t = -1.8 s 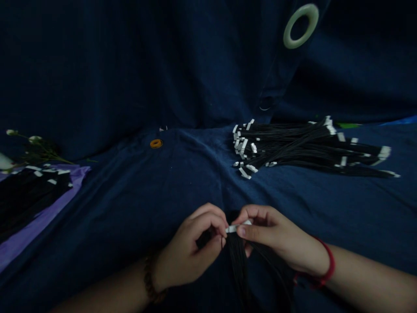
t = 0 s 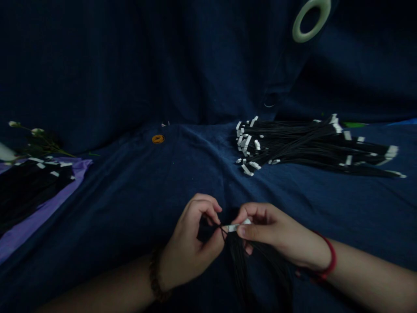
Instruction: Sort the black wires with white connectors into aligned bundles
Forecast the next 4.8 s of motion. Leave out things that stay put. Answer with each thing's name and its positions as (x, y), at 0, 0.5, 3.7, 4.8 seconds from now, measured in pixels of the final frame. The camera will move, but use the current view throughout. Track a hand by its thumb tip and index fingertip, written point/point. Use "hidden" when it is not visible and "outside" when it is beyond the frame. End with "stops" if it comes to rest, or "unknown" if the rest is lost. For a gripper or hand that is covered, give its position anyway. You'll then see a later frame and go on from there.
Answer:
looped bundle of black wires with white connectors: (239, 259) (243, 259) (242, 256) (260, 260)
left hand: (219, 229)/(216, 219) (226, 245)/(243, 235) unknown
right hand: (236, 232)/(235, 230) (240, 227)/(241, 228) (236, 224)/(240, 225) (243, 224)/(245, 225)

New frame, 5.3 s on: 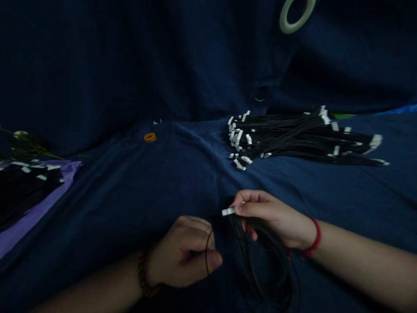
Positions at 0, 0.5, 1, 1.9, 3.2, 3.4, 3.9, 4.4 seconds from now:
looped bundle of black wires with white connectors: (242, 243) (237, 253) (237, 253) (240, 254) (240, 253) (241, 253) (247, 254) (244, 252)
left hand: (224, 260)/(215, 268) (215, 266)/(237, 236) (238, 286)/(239, 241) (224, 240)/(237, 241) (213, 233)/(220, 234) (206, 227)/(203, 231) (223, 247)/(240, 243) (211, 240)/(203, 247)
right hand: (232, 209)/(235, 213) (227, 219)/(231, 220) (229, 218)/(232, 218) (231, 220)/(234, 220) stops

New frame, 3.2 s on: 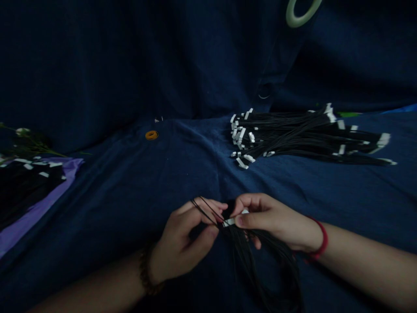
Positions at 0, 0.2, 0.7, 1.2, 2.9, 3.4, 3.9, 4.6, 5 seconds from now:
looped bundle of black wires with white connectors: (242, 253) (243, 253) (249, 254) (246, 252) (246, 251) (245, 252) (245, 248) (249, 259) (246, 261)
left hand: (215, 232)/(223, 234) (208, 226)/(205, 231) (225, 246)/(242, 243) (213, 239)/(205, 247) outside (219, 288)/(210, 276) (209, 213)/(199, 302) unknown
right hand: (233, 223)/(235, 222) (233, 222)/(236, 221) (235, 220)/(237, 220) (233, 221)/(237, 221) (231, 216)/(237, 219) (232, 219)/(238, 221) (233, 216)/(239, 220) (232, 229)/(237, 234) (231, 229)/(237, 233)

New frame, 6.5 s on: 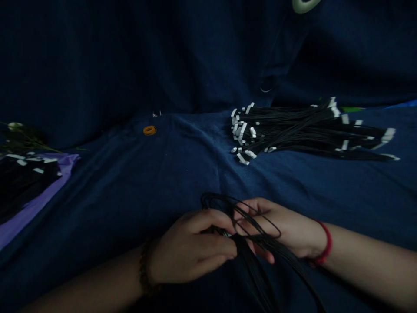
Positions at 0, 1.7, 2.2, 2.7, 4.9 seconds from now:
looped bundle of black wires with white connectors: (249, 260) (244, 241) (249, 247) (260, 265) (246, 243)
right hand: (235, 228)/(241, 232) (235, 203)/(240, 210) (234, 207)/(237, 214) (234, 229)/(239, 231) (236, 201)/(241, 213)

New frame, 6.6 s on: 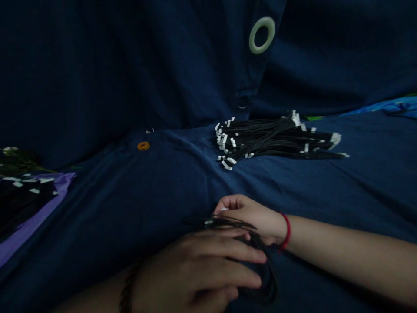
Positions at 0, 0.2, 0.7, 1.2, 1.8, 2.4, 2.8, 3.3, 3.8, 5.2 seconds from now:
looped bundle of black wires with white connectors: (255, 243) (235, 260) (218, 250) (216, 239) (216, 242) (217, 244) (217, 239) (216, 244) (218, 242) (228, 248)
left hand: (233, 283)/(259, 281) (215, 245)/(238, 240) (206, 207)/(208, 216) (209, 212)/(206, 217) (212, 216)/(208, 220) (214, 219)/(211, 223) (213, 223)/(213, 214) (206, 227)/(209, 231) (211, 243)/(220, 229) (201, 245)/(215, 247)
right hand: (214, 216)/(217, 220) (214, 227)/(221, 228) (211, 218)/(214, 220) (213, 213)/(211, 208) (213, 215)/(209, 221) (213, 218)/(216, 229) (213, 210)/(217, 220) (212, 218)/(211, 227) (214, 216)/(214, 228) (215, 227)/(222, 243)

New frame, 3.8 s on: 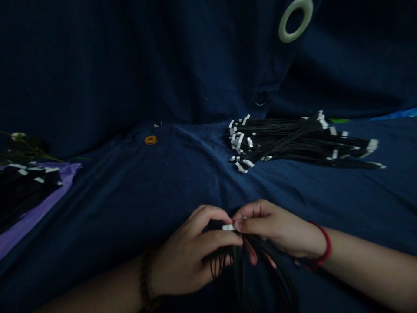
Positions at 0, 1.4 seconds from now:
looped bundle of black wires with white connectors: (238, 259) (252, 270)
left hand: (229, 259)/(241, 244) (217, 261)/(237, 269)
right hand: (233, 227)/(231, 240) (234, 241)/(242, 261)

